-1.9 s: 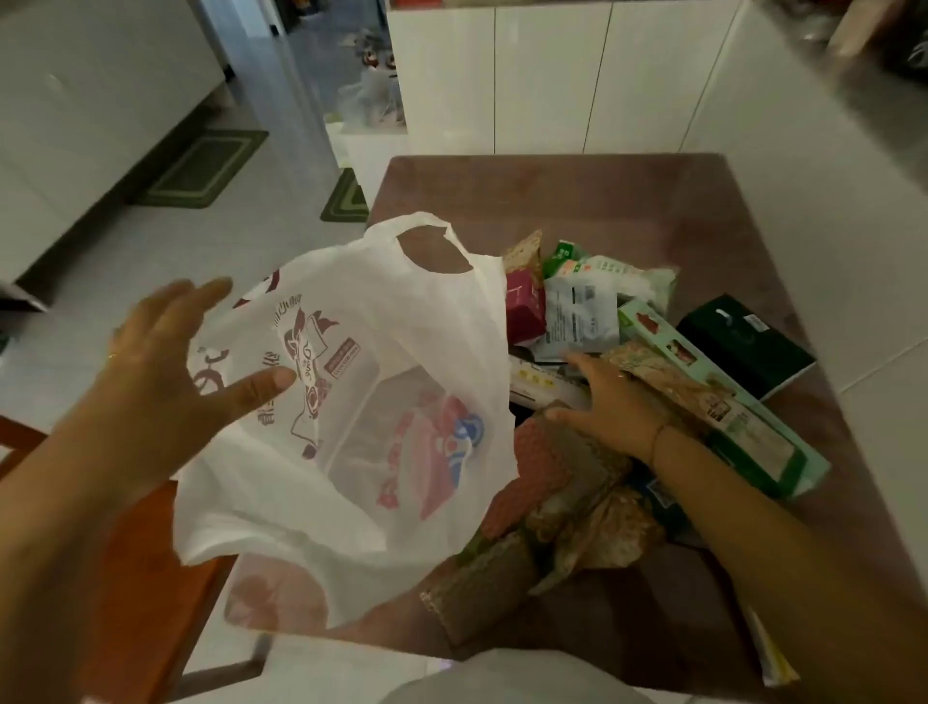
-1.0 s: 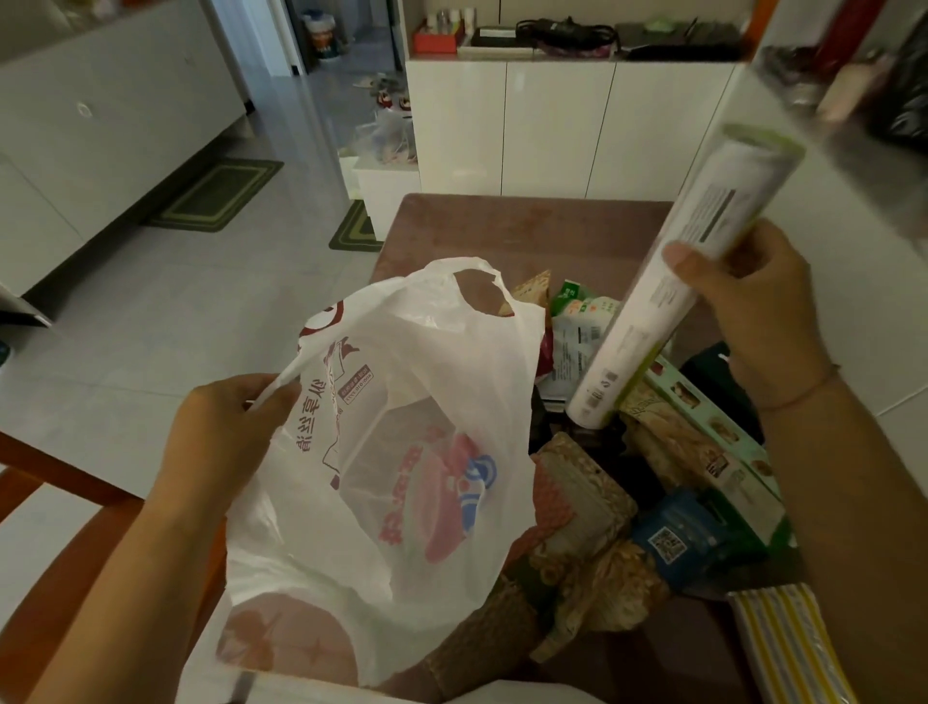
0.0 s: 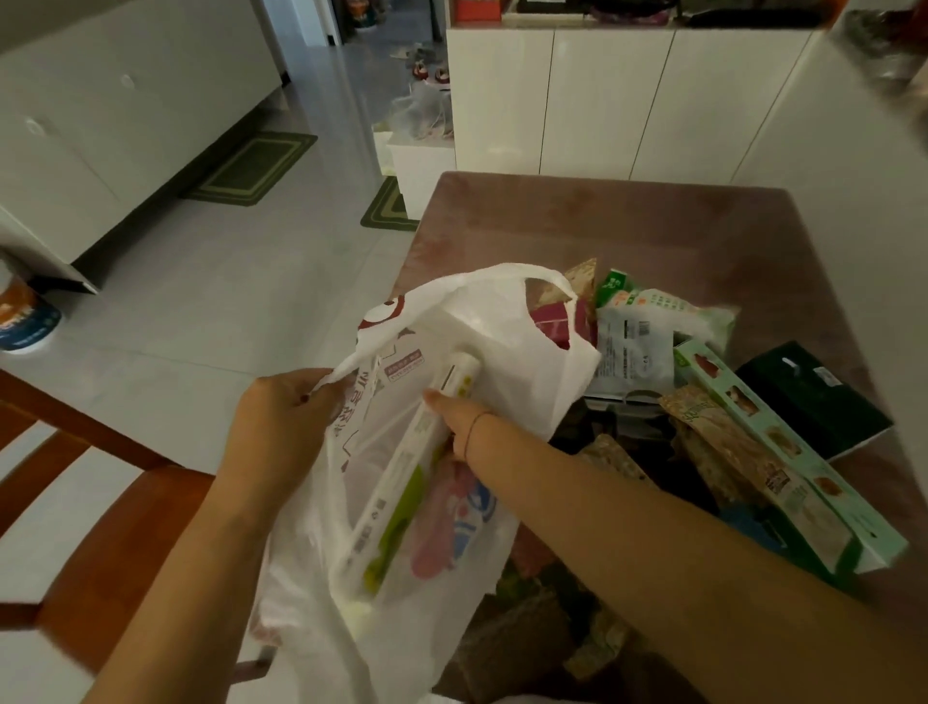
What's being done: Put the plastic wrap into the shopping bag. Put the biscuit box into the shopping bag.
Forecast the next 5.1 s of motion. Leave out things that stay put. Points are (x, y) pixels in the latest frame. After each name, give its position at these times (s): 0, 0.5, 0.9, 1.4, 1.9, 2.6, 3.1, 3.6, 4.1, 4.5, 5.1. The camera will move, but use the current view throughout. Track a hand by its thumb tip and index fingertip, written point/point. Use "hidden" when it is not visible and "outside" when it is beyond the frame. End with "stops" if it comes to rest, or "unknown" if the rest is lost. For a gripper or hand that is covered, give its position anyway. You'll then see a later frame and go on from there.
white plastic shopping bag: (406, 472) (407, 483) (413, 485) (428, 489) (420, 489) (419, 486) (421, 480) (428, 478) (435, 473) stops
white and green plastic wrap roll: (409, 479) (409, 459) (476, 391) stops
blue and tan biscuit pack: (606, 639) (606, 639) (606, 639) (688, 579) (585, 510) (407, 422) (428, 427) stops
beige scouring sponge: (515, 642) (515, 642) (515, 642) (515, 642) (515, 642) (515, 642) (515, 642) (493, 661) (571, 520) (598, 514) (551, 465)
pink scouring sponge: (531, 552) (531, 552) (531, 552) (531, 552) (531, 552) (531, 552) (531, 552) (531, 552) (550, 547) (563, 544) (491, 501)
left hand: (344, 374)/(366, 372) (331, 368)/(354, 358) (352, 371)/(359, 357) (378, 374)/(382, 374) (381, 373)/(383, 371) (349, 362)/(352, 360) (351, 361)/(352, 355) (365, 364)/(362, 358) (365, 362)/(367, 363) (366, 363)/(365, 359) (371, 359)/(369, 354)
right hand: (413, 388)/(431, 409) (420, 397)/(453, 382) (558, 530)/(529, 466) (678, 610)/(645, 570) (572, 458)/(568, 453) (415, 399)/(430, 412) (513, 558)/(530, 533) (514, 660)/(517, 623) (570, 514)/(587, 514) (606, 517)/(608, 502) (569, 465)/(550, 455)

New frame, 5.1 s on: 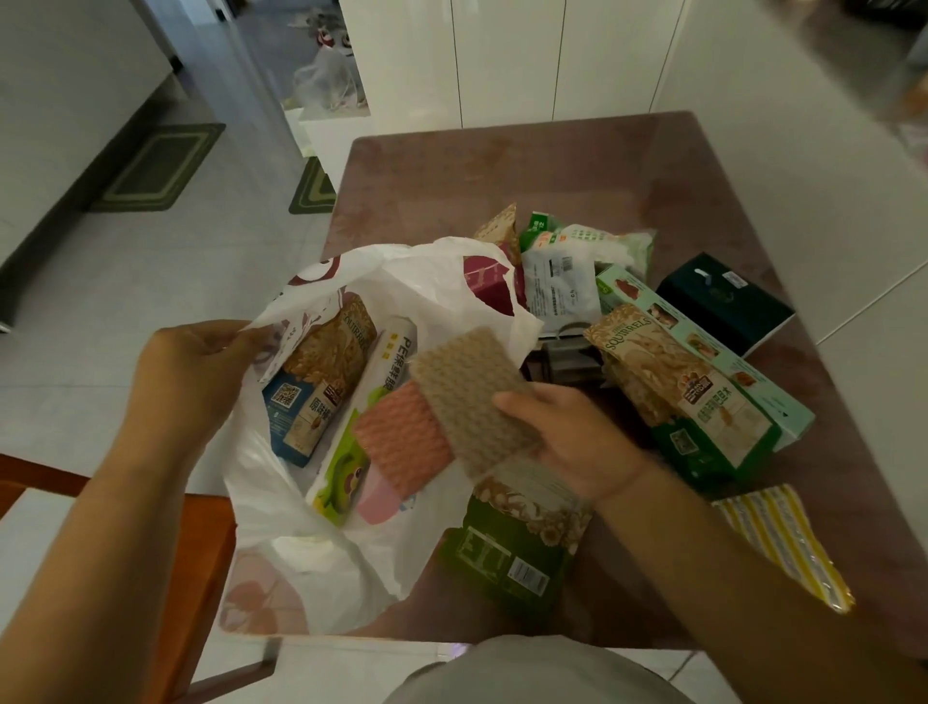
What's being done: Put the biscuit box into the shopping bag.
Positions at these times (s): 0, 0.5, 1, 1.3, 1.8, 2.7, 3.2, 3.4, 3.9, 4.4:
white plastic shopping bag: (370, 433) (375, 427) (371, 435) (369, 436) (366, 439) (367, 442) (380, 410) stops
beige scouring sponge: (473, 399) (371, 411) (384, 415) (384, 415) (384, 415) hidden hidden hidden hidden hidden
pink scouring sponge: (405, 438) (328, 448) (334, 448) (334, 448) (334, 448) hidden hidden hidden hidden hidden
olive green and beige snack pouch: (526, 511) (526, 511) (526, 511) (543, 499) (604, 446) (361, 424) (386, 422) stops
purple scouring sponge: (665, 487) (665, 487) (665, 487) (665, 487) (665, 487) (665, 487) (658, 485) (658, 485) (646, 467) (580, 460)
left hand: (272, 326)/(274, 324) (273, 327)/(277, 317) (289, 331)/(301, 336) (286, 332)/(301, 338) (283, 334)/(289, 334) (264, 331)/(273, 323) (289, 335)/(290, 338) (287, 333)/(289, 338) (293, 333)/(295, 337) (296, 338)/(301, 347)
right hand: (495, 397)/(479, 393) (372, 409)/(396, 367) (579, 498)/(602, 494) (546, 506)/(560, 493) (606, 454)/(600, 440) (379, 409)/(389, 382) (625, 530)/(638, 455) (644, 527)/(652, 471) (625, 475)/(625, 451) (545, 512)/(554, 437)

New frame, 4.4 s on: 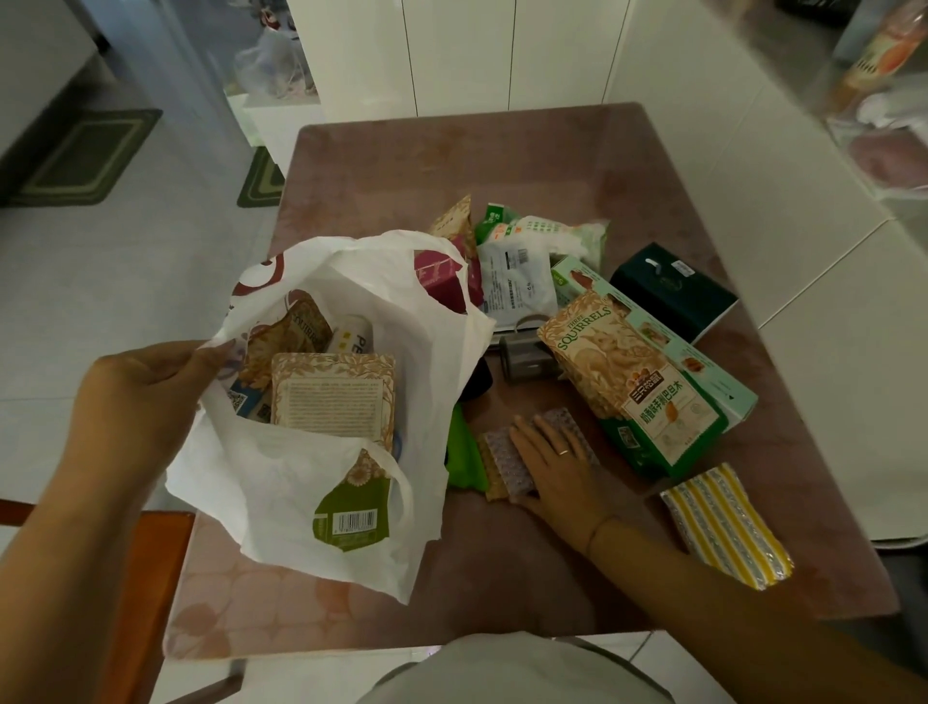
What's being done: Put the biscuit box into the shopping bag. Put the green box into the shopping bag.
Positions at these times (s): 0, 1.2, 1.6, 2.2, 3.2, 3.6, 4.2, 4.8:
white plastic shopping bag: (331, 411) (340, 423) (339, 420) (343, 420) (327, 419) (330, 424) (341, 413) (373, 374)
purple scouring sponge: (539, 453) (286, 398) (416, 481) stops
orange-yellow scouring sponge: (496, 467) (256, 415) hidden hidden hidden hidden hidden hidden
green and tan nut pouch: (634, 383) (634, 383) (634, 383) (614, 377) (341, 370) (350, 366) (384, 355) (384, 355)
left hand: (230, 342)/(237, 352) (217, 346)/(236, 343) (237, 344)/(253, 343) (242, 346)/(260, 350) (198, 342)/(219, 347) (353, 394)/(257, 350) (282, 432)/(274, 412) (146, 396)/(159, 390)
right hand: (509, 506)/(514, 430) (332, 447)/(293, 392) (533, 383)/(566, 315) (588, 411)/(626, 347) (292, 343)/(348, 296) (313, 384)/(336, 325) (438, 406)/(438, 423) (434, 340)/(431, 343)

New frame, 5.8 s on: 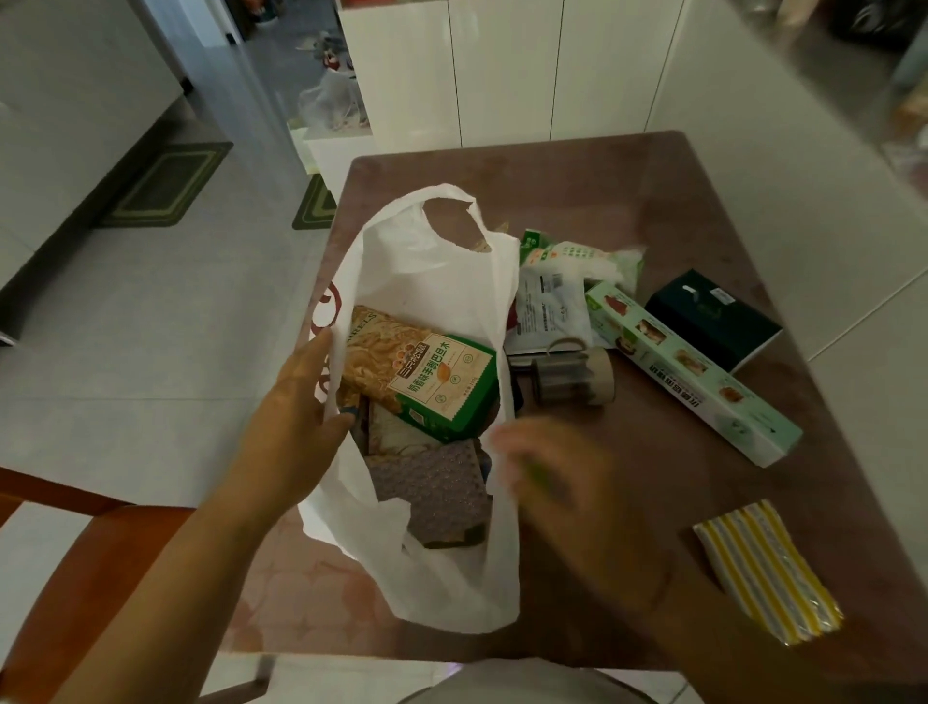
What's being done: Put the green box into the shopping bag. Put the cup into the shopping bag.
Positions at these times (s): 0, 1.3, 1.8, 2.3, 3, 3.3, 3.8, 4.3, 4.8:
white plastic shopping bag: (418, 409) (417, 405) (420, 407) (415, 418) (413, 404) (416, 400) (415, 406) (408, 396) (405, 391)
bright green wet wipes pack: (539, 476) (583, 462) (566, 452) (419, 381) (359, 384) stops
grey and beige ceramic mug: (571, 376) (571, 376) (571, 376) (571, 376) (571, 376) (601, 364) (606, 300) (383, 339) (381, 304)
left hand: (357, 414)/(330, 325) (367, 401)/(337, 337) (358, 397)/(331, 343) (315, 376)/(340, 387) (321, 362)/(338, 360) (328, 357)/(351, 359) (324, 360)/(344, 362) (301, 350)/(318, 343) (281, 346)/(297, 330)
right hand: (500, 470)/(484, 444) (598, 457)/(622, 431) (557, 483)/(572, 407) (380, 367)/(444, 302) (569, 348)/(620, 323) (596, 354)/(626, 361) (602, 318)/(628, 320) (382, 343)/(411, 328) (375, 301)/(410, 293)

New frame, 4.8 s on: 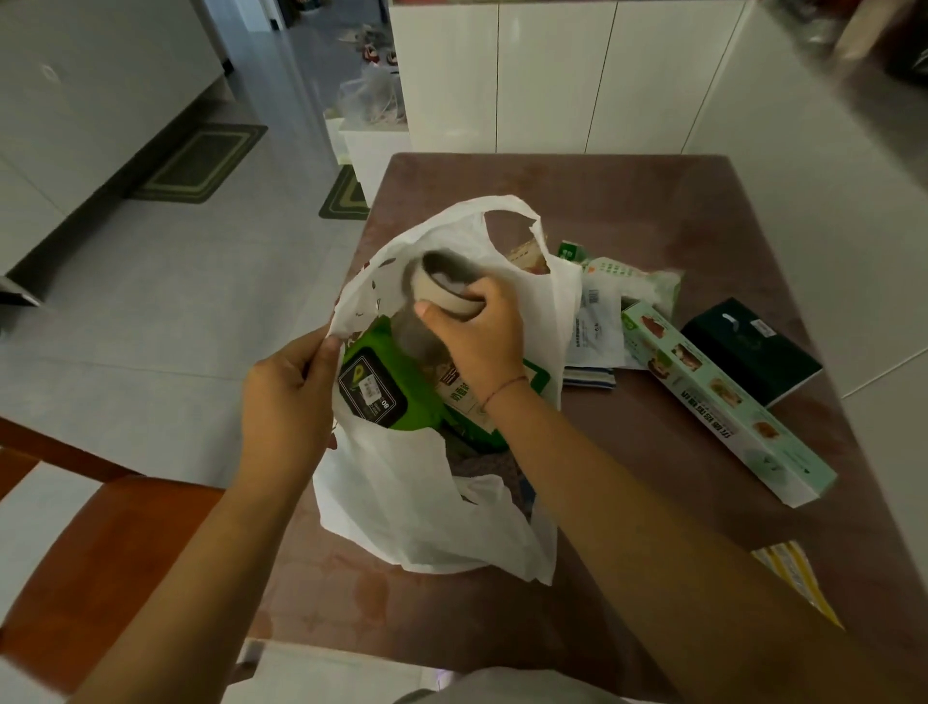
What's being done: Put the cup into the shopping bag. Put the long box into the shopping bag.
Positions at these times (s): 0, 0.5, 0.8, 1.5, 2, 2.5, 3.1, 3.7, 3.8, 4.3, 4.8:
white plastic shopping bag: (442, 395) (443, 391) (444, 391) (450, 390) (473, 398) (473, 398) (473, 398) (473, 398) (473, 398) (453, 428) (455, 421)
grey and beige ceramic mug: (438, 308) (408, 329) (411, 324) (486, 323) stops
long mint green foil box: (728, 404) (728, 404) (728, 404) (728, 404) (728, 404) (728, 404) (735, 394) (669, 277) (620, 242) (471, 393) (476, 422)
left hand: (330, 339)/(345, 324) (329, 334)/(344, 320) (330, 335)/(347, 321) (351, 329)/(366, 311) (532, 369)/(510, 312) (706, 476)/(681, 423) (696, 446)/(654, 407) (538, 325)/(525, 286) (478, 311)/(466, 272) (390, 337)/(393, 296) (396, 306)/(410, 258)
right hand: (422, 302)/(456, 297) (425, 357)/(430, 300) (425, 348)/(427, 288) (606, 463)/(622, 419) (641, 520)/(674, 473) (728, 505)/(779, 466) (704, 428)/(734, 411) (607, 321)/(621, 314) (555, 305)/(577, 290) (436, 446)/(464, 412) (452, 433)/(514, 383)

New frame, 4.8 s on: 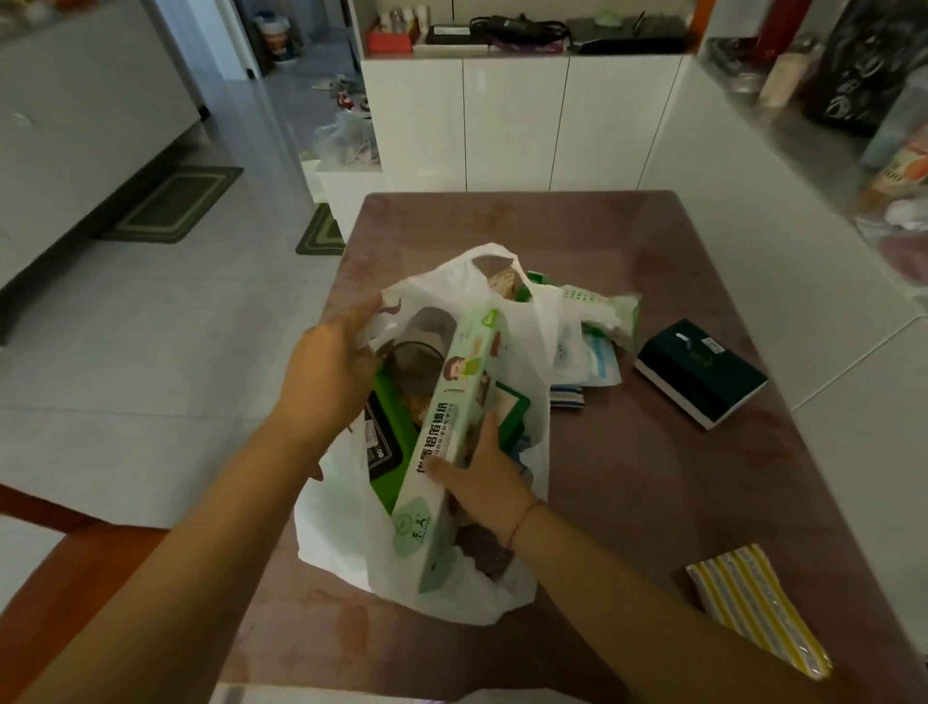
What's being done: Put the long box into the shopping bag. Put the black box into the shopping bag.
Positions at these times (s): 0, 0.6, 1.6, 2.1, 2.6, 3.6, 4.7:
white plastic shopping bag: (428, 443) (429, 441) (377, 459) (382, 445) (379, 443) (376, 451) (395, 438)
long mint green foil box: (447, 443) (372, 436) stops
small black box: (497, 412) (497, 412) (497, 412) (502, 399) (504, 397) (311, 451) (316, 431)
left hand: (369, 337)/(382, 292) (373, 376)/(355, 346) (278, 397)/(289, 441) (254, 395)/(275, 421) (245, 394)/(266, 397) (232, 388)/(264, 377) (258, 383)/(267, 382)
right hand: (427, 456)/(485, 406) (524, 460)/(524, 465) (418, 433)/(417, 399) (482, 394)/(516, 378) (478, 405)/(493, 401) (290, 433)/(319, 378) (468, 329)/(503, 329)

